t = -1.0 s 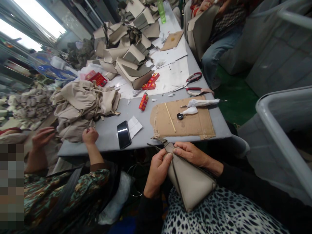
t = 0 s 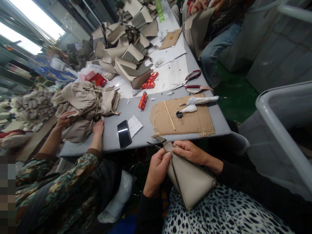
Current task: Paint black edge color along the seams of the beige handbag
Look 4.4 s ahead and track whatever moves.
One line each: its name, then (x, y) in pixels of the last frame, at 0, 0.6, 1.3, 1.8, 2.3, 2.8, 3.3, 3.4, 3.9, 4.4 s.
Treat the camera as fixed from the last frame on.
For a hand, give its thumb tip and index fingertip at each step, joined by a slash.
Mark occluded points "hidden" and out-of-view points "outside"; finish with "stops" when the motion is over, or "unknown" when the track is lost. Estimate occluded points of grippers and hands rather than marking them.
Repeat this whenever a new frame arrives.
right hand: (172, 149)/(178, 154) (172, 150)/(178, 154) (172, 150)/(178, 154) (172, 151)/(178, 155) (173, 150)/(178, 154) (175, 153)/(176, 154) (173, 153)/(175, 153) (172, 152)/(174, 152) (172, 153)/(172, 146) (180, 146)/(175, 141)

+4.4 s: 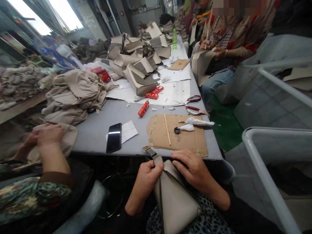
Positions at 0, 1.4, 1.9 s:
beige handbag: (175, 200) (172, 206) (169, 216)
left hand: (166, 164)/(165, 170) (156, 170)/(157, 174) (151, 179)/(153, 181)
right hand: (176, 163)/(171, 157) (181, 176)/(173, 166) (154, 183)/(152, 181)

